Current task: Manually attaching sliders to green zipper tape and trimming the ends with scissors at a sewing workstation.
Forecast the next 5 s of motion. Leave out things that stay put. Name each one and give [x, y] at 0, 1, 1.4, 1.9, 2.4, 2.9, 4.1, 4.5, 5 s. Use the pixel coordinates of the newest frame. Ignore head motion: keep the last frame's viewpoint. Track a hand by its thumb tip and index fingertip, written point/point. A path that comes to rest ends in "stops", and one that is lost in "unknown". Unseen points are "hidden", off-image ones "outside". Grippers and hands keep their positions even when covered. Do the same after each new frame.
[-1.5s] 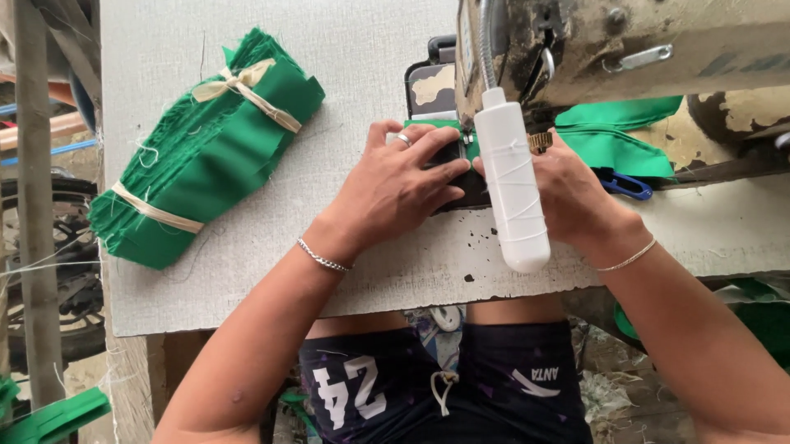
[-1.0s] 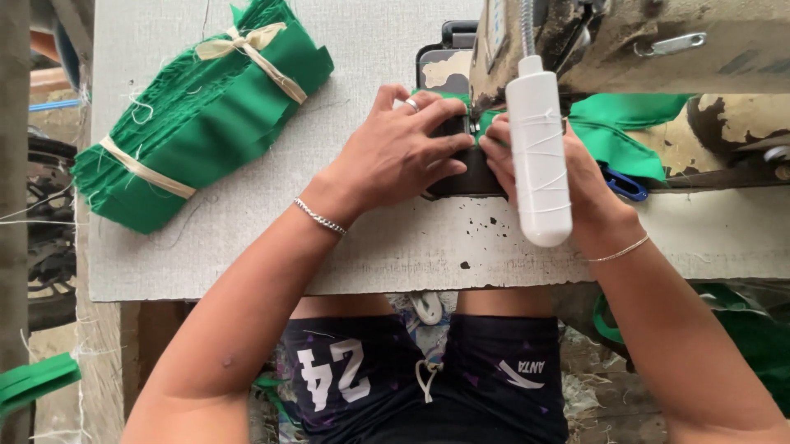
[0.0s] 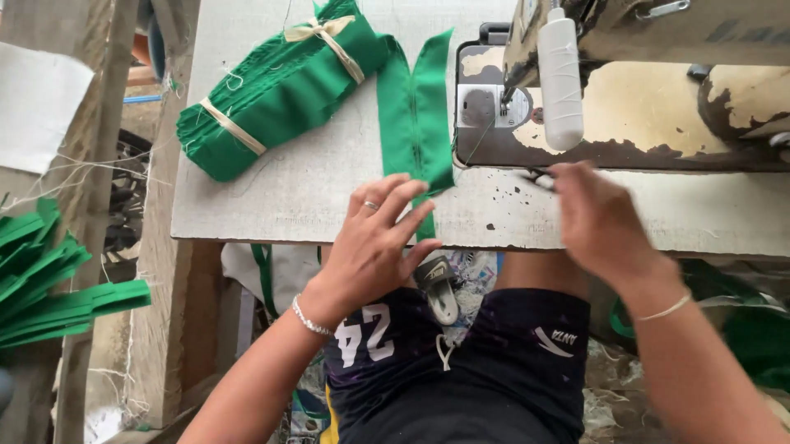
green fabric piece with zipper tape: [415, 126] [416, 147] [424, 146] [425, 144] [427, 144] [427, 146] [440, 156] stops
blue thread snips: [543, 180] [479, 202] [444, 224] [439, 223] [436, 225] [470, 205] [427, 230] [478, 204] [540, 173]
left hand: [441, 242]/[430, 206] [431, 264]/[404, 197] [419, 211]/[415, 216] [424, 212]/[418, 206] [426, 213]/[418, 206] [420, 238]/[410, 212] [380, 254]/[385, 262] [393, 264]/[397, 268] [24, 384]/[40, 374]
right hand: [571, 188]/[559, 175] [483, 212]/[477, 186] [455, 231]/[444, 208] [448, 230]/[440, 216] [446, 236]/[440, 216] [471, 214]/[464, 199] [447, 226]/[432, 213] [438, 228]/[423, 223] unknown

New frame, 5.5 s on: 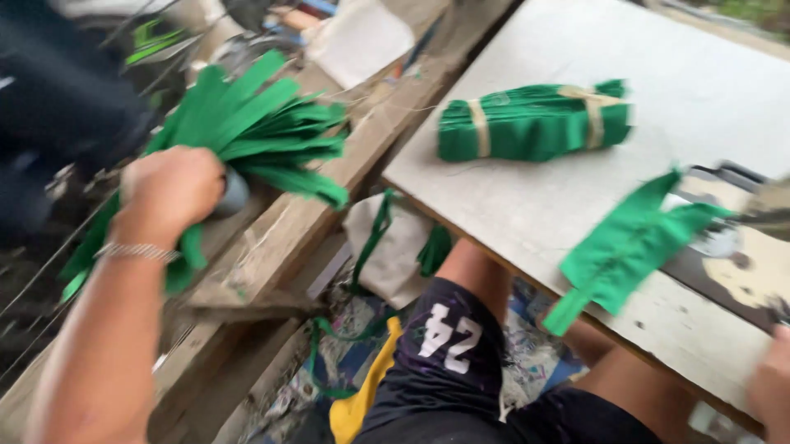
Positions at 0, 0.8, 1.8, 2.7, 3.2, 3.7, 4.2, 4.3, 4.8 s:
green fabric piece with zipper tape: [627, 244] [627, 244] [627, 244] [636, 269] [629, 266] stops
blue thread snips: [780, 316] outside stops
small metal zipper slider: hidden hidden [543, 361] [629, 404] [624, 374] [630, 373] stops
left hand: [206, 184]/[209, 190] [515, 353]/[534, 347] [539, 332]/[548, 331] [618, 375]/[614, 364] [616, 362]/[598, 346] [628, 359]/[613, 345] [625, 364]/[610, 346] [623, 366]/[611, 345] [630, 359]/[617, 342]
right hand: [735, 303]/[740, 291] [572, 353]/[571, 345] [550, 364]/[543, 363] [637, 411]/[631, 420] [631, 384]/[636, 374] [630, 385]/[640, 383] [628, 380]/[632, 379] [629, 383]/[631, 381] [633, 383]/[640, 383]

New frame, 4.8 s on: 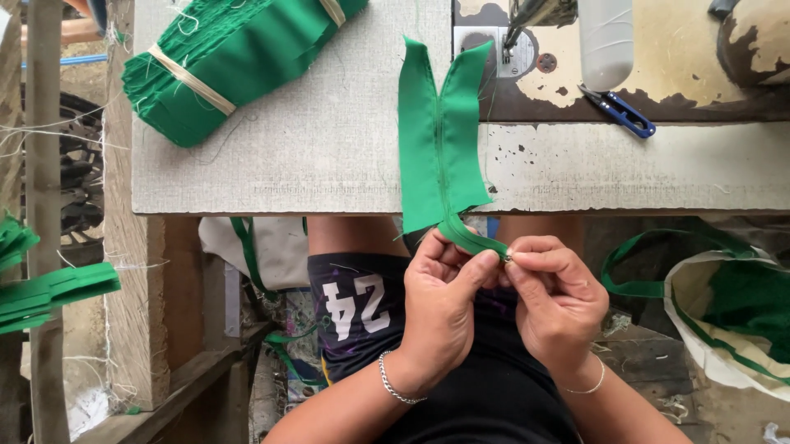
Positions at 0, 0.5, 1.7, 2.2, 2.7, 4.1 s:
left hand: [493, 253]/[478, 239] [497, 253]/[480, 242] [504, 259]/[485, 248] [506, 269]/[482, 258] [497, 257]/[475, 251] [505, 265]/[481, 251]
right hand: [512, 267]/[516, 266] [515, 267]/[521, 266] [521, 270]/[528, 271] [518, 274]/[528, 277] [521, 266]/[523, 263] [523, 272]/[529, 271]

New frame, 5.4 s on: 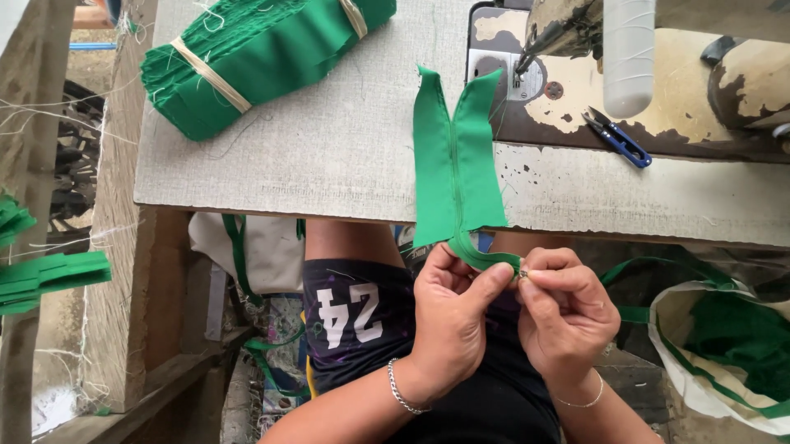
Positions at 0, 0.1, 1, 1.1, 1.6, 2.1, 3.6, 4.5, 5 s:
small metal zipper slider: [523, 273] [523, 271] [524, 278] [523, 279] [523, 277] [518, 279] [501, 260] [488, 279] [483, 277]
left hand: [507, 269]/[484, 251] [507, 270]/[485, 250] [512, 281]/[490, 265] [511, 282]/[490, 269] [509, 281]/[490, 267] [507, 282]/[491, 262] [495, 256]/[500, 269] [478, 273]/[477, 286] [476, 278]/[474, 299]
right hand: [524, 281]/[533, 282] [526, 279]/[531, 281] [526, 287]/[532, 284] [526, 287]/[531, 284] [527, 285]/[531, 284] [518, 288]/[523, 287] [504, 269]/[519, 254] [495, 279]/[517, 280] [492, 285]/[515, 289]

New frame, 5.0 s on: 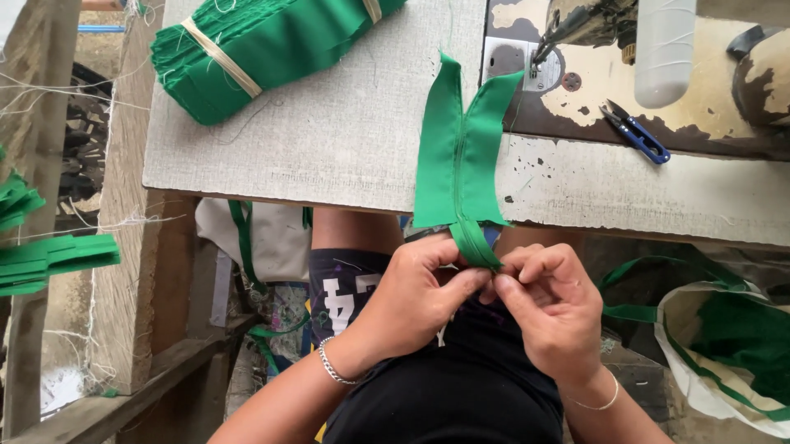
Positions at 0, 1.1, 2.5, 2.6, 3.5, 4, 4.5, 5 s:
green fabric piece with zipper tape: [460, 157] [452, 140] [452, 128] [452, 127] [456, 133] [455, 127] [459, 112] [462, 107]
small metal zipper slider: [494, 273] [455, 265] [450, 250] [449, 253] [447, 254] [445, 247] [447, 229] [446, 225]
left hand: [487, 274]/[485, 295] [449, 266]/[433, 273] [442, 250]/[443, 251] [442, 251]/[443, 255] [443, 254]/[443, 254] [440, 247]/[440, 248] [437, 234]/[416, 204] [443, 230]/[444, 219]
right hand: [502, 281]/[526, 286] [464, 263]/[458, 266] [458, 244]/[460, 256] [459, 246]/[458, 259] [455, 248]/[457, 263] [463, 247]/[457, 257] [460, 225]/[458, 238] [457, 221]/[454, 237]

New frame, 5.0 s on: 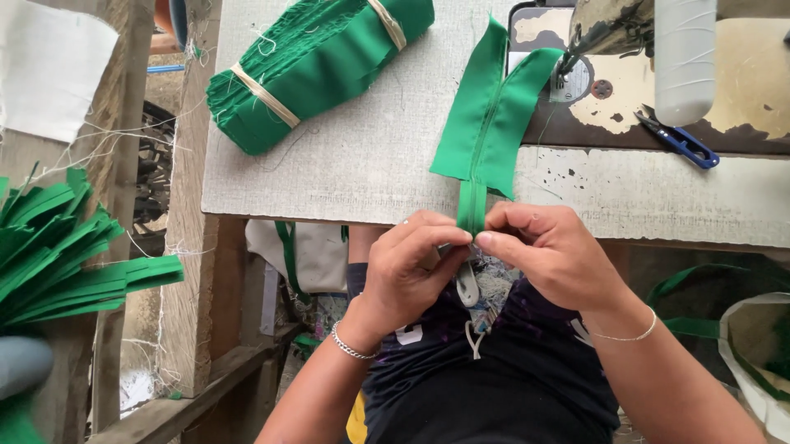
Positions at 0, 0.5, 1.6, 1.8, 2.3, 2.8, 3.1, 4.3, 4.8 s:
green fabric piece with zipper tape: [485, 127] [489, 128] [491, 132] [490, 132] [488, 140] [491, 134] [491, 127] [484, 102] [496, 108]
small metal zipper slider: [474, 242] [468, 252] [465, 256] [465, 256] [470, 259] [476, 249] [475, 240] [471, 210] hidden
left hand: [471, 246]/[470, 236] [464, 247]/[466, 245] [466, 251]/[464, 251] [464, 249]/[465, 251] [466, 249]/[467, 253] [472, 239]/[471, 240] [478, 237]/[474, 238] [488, 227]/[475, 211] [463, 224]/[467, 234]
right hand: [485, 238]/[482, 253] [482, 242]/[478, 256] [480, 235]/[476, 253] [481, 236]/[475, 252] [479, 245]/[485, 267] [487, 250]/[491, 255] [485, 240]/[481, 242] [480, 202]/[477, 213] [465, 206]/[466, 220]

